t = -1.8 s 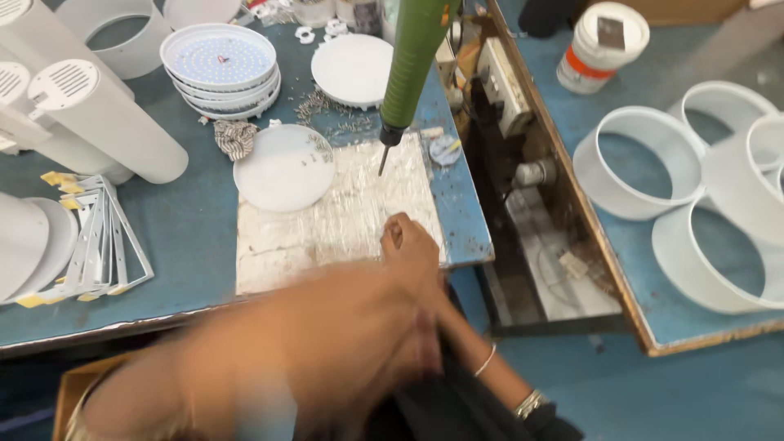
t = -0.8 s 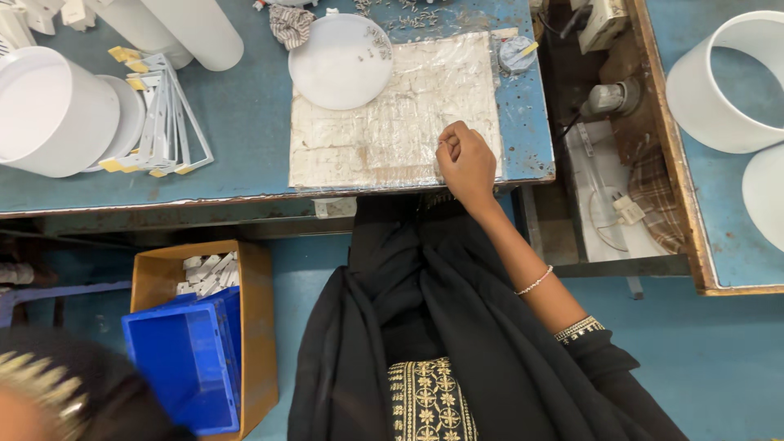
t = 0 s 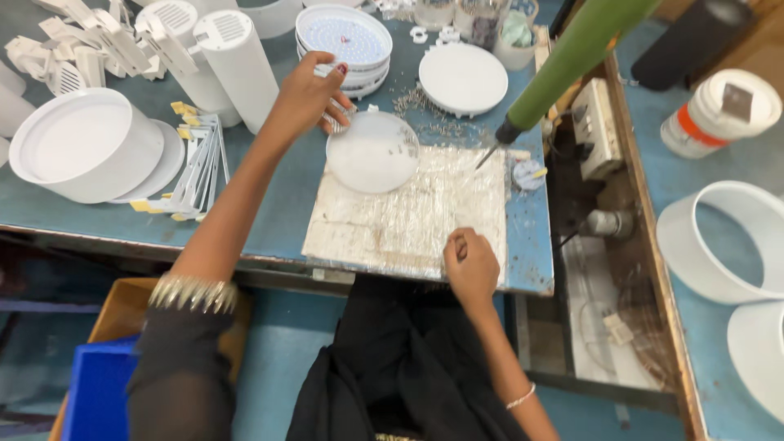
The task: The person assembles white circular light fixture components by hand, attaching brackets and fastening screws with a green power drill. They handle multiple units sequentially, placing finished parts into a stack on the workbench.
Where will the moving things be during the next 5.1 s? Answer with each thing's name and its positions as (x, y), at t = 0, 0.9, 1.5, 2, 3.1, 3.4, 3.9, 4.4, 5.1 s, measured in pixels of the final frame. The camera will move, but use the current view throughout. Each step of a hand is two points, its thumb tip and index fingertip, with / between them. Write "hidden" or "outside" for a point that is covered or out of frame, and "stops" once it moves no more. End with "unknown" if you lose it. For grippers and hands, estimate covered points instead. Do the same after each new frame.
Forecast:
round white LED plate with ribbed back: (344, 36) (400, 61) (423, 217) (423, 217) (426, 218) (428, 218) (428, 219) (427, 223) (419, 212)
striped cloth rag: (334, 119) (334, 119) (334, 119) (337, 109) (451, 181) (458, 193) (395, 267) (435, 271) (422, 255)
left hand: (342, 59)/(335, 49) (360, 54)/(354, 26) (364, 164)/(359, 168) (342, 90)/(327, 66) (382, 207)/(377, 186) (377, 208)/(379, 188) (377, 208)/(379, 189) (379, 209)/(380, 190) (415, 255)/(410, 224)
right hand: (450, 241)/(452, 239) (470, 230)/(466, 226) (478, 231)/(480, 231) (483, 231)/(480, 233) (476, 208)/(452, 189) (488, 216)/(463, 203) (410, 279)/(406, 260) (441, 277)/(433, 265) (423, 262)/(430, 245)

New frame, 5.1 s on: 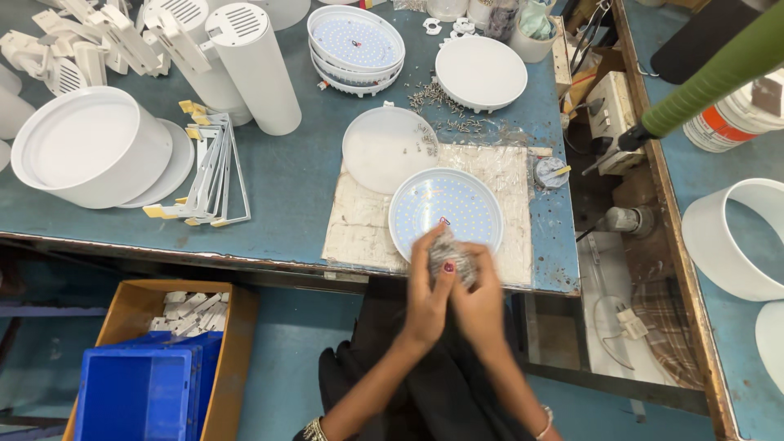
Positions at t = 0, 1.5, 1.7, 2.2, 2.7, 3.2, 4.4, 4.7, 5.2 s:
round white LED plate with ribbed back: (446, 214) (466, 250) (446, 251) (445, 247) (451, 244) (439, 246) (453, 234) stops
striped cloth rag: (451, 260) (311, 158) stops
green electric screwdriver: (723, 71) (723, 71) (723, 71) (723, 71) (723, 71) (723, 71) (602, 140) (558, 126) (530, 152)
small black cable clamp: hidden (458, 228) (455, 237) (457, 238) (458, 242) (440, 246) (453, 233) stops
left hand: (442, 260)/(436, 227) (425, 270)/(432, 254) (437, 275)/(457, 268) (420, 282)/(455, 274) (393, 215)/(397, 189) (418, 244)/(403, 218) (454, 241)/(450, 233) stops
right hand: (447, 265)/(453, 247) (515, 232)/(512, 220) (528, 236)/(514, 226) (495, 254)/(499, 233) (478, 284)/(481, 280) (488, 283)/(478, 293) (642, 150)/(582, 116) (600, 140)/(541, 124) (522, 169)/(520, 142)

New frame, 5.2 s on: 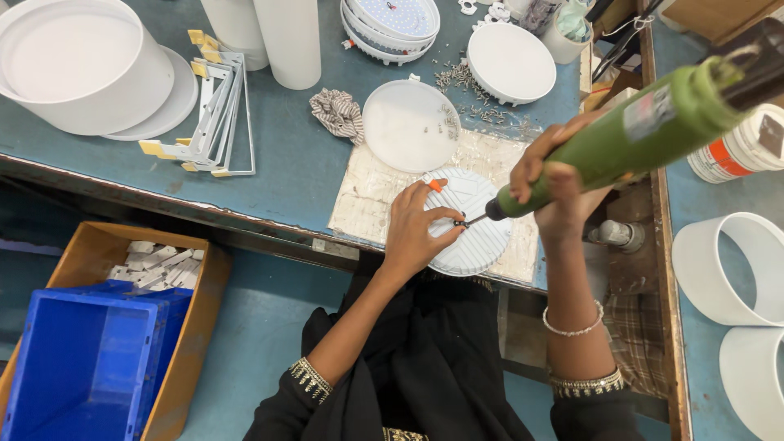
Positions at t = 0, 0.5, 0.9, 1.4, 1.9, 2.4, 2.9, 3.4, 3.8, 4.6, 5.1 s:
green electric screwdriver: (619, 141) (636, 128) (659, 133) (640, 127) (640, 125) (652, 145) (622, 141) (623, 122) (635, 125) (782, 179) outside
small black cable clamp: (461, 223) (460, 223) (459, 220) (459, 220) (460, 221) (461, 222) (459, 222) (458, 220) (458, 218) (457, 217) (479, 227)
left hand: (460, 231)/(458, 222) (458, 230)/(457, 221) (457, 229)/(456, 220) (458, 229)/(455, 220) (460, 231)/(455, 221) (461, 232)/(458, 222) (459, 231)/(456, 222) (458, 231)/(454, 221) (457, 229)/(453, 219) (453, 221)/(454, 215) (479, 237)/(474, 225)
right hand: (568, 163)/(564, 136) (554, 136)/(571, 126) (559, 132)/(583, 117) (549, 132)/(568, 118) (554, 135)/(570, 124) (568, 175)/(582, 140) (528, 152)/(558, 137) (536, 131)/(558, 117) (538, 129)/(557, 117) (660, 156)/(670, 152) (748, 207)/(700, 183)

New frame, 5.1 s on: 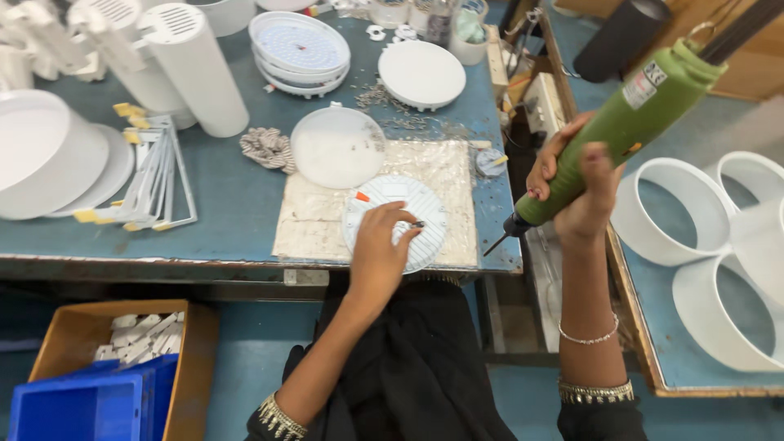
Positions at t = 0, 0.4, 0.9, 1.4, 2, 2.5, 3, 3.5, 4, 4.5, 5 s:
green electric screwdriver: (616, 132) (637, 145) (628, 154) (618, 155) (610, 147) (612, 138) (657, 167) (651, 161) (636, 148) (632, 151) (632, 153)
small black cable clamp: (418, 224) (493, 232) (492, 236) (493, 237) (491, 236) (491, 233) (498, 235) (492, 235) stops
left hand: (420, 234)/(413, 224) (498, 238)/(494, 230) (493, 243)/(491, 236) (493, 243)/(492, 237) (493, 241)/(492, 235) (494, 237)/(491, 231) (483, 237)/(502, 233) (488, 242)/(487, 228) (492, 240)/(489, 234) stops
right hand: (601, 149)/(569, 139) (672, 159)/(599, 143) (650, 168)/(598, 143) (641, 170)/(589, 145) (631, 163)/(581, 142) (642, 153)/(585, 136) (694, 186)/(617, 168) (688, 182)/(612, 164) (653, 167)/(601, 145) (655, 171)/(590, 154) (654, 169)/(585, 155)

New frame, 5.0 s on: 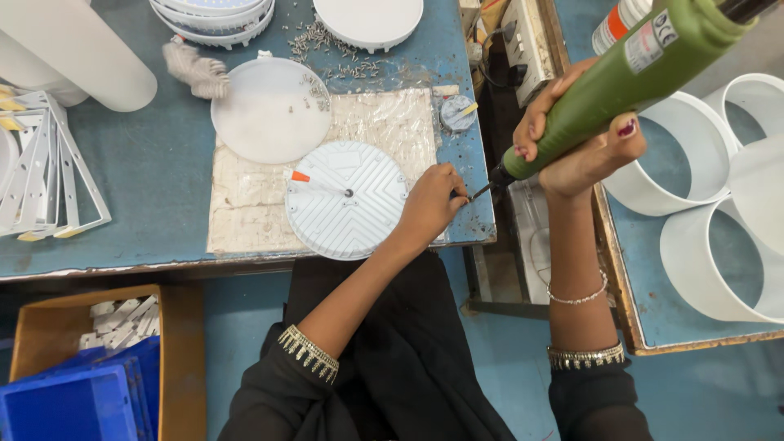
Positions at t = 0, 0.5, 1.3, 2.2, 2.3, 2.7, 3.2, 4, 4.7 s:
green electric screwdriver: (619, 88) (628, 83) (635, 34) outside stops
small black cable clamp: (466, 198) (465, 198) (451, 198) (391, 181) (390, 183) (384, 187) (383, 189) stops
left hand: (465, 202)/(462, 196) (467, 203)/(463, 197) (439, 197)/(441, 198) (344, 196)/(328, 165) (354, 194)/(352, 168) (358, 188)/(359, 185) (362, 183)/(350, 182) (355, 197)/(345, 199) (359, 219)/(351, 206)
right hand: (642, 118)/(560, 99) (646, 110)/(564, 94) (689, 60)/(637, 16) (397, 182)/(399, 174) (396, 185)/(399, 177) (390, 188)/(392, 181) (388, 189)/(390, 183) stops

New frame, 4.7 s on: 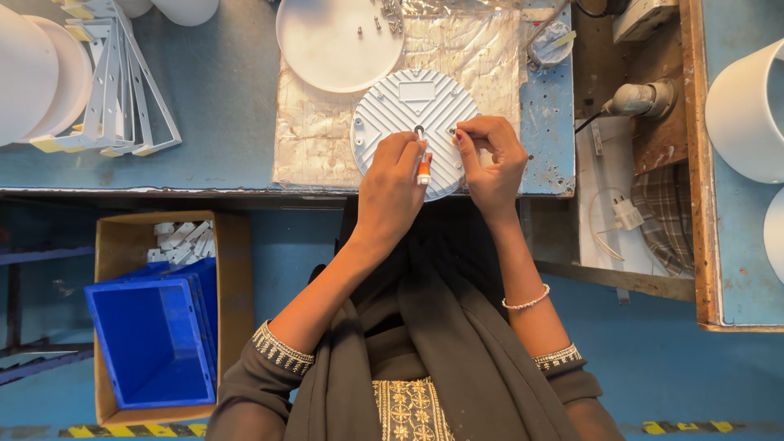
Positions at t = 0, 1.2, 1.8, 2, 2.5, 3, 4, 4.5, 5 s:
small black cable clamp: (453, 131) (416, 139) (416, 138) (419, 139) (418, 136) (422, 131) (426, 130) stops
left hand: (428, 158)/(421, 143) (414, 168)/(411, 148) (412, 138)/(411, 137) (413, 141)/(407, 140) (414, 141)/(409, 135) (415, 137)/(414, 131) (421, 136)/(418, 131) stops
right hand: (460, 131)/(461, 124) (431, 143)/(423, 137) (434, 134)/(423, 131) (434, 139)/(426, 138) (433, 141)/(420, 133) outside outside outside outside

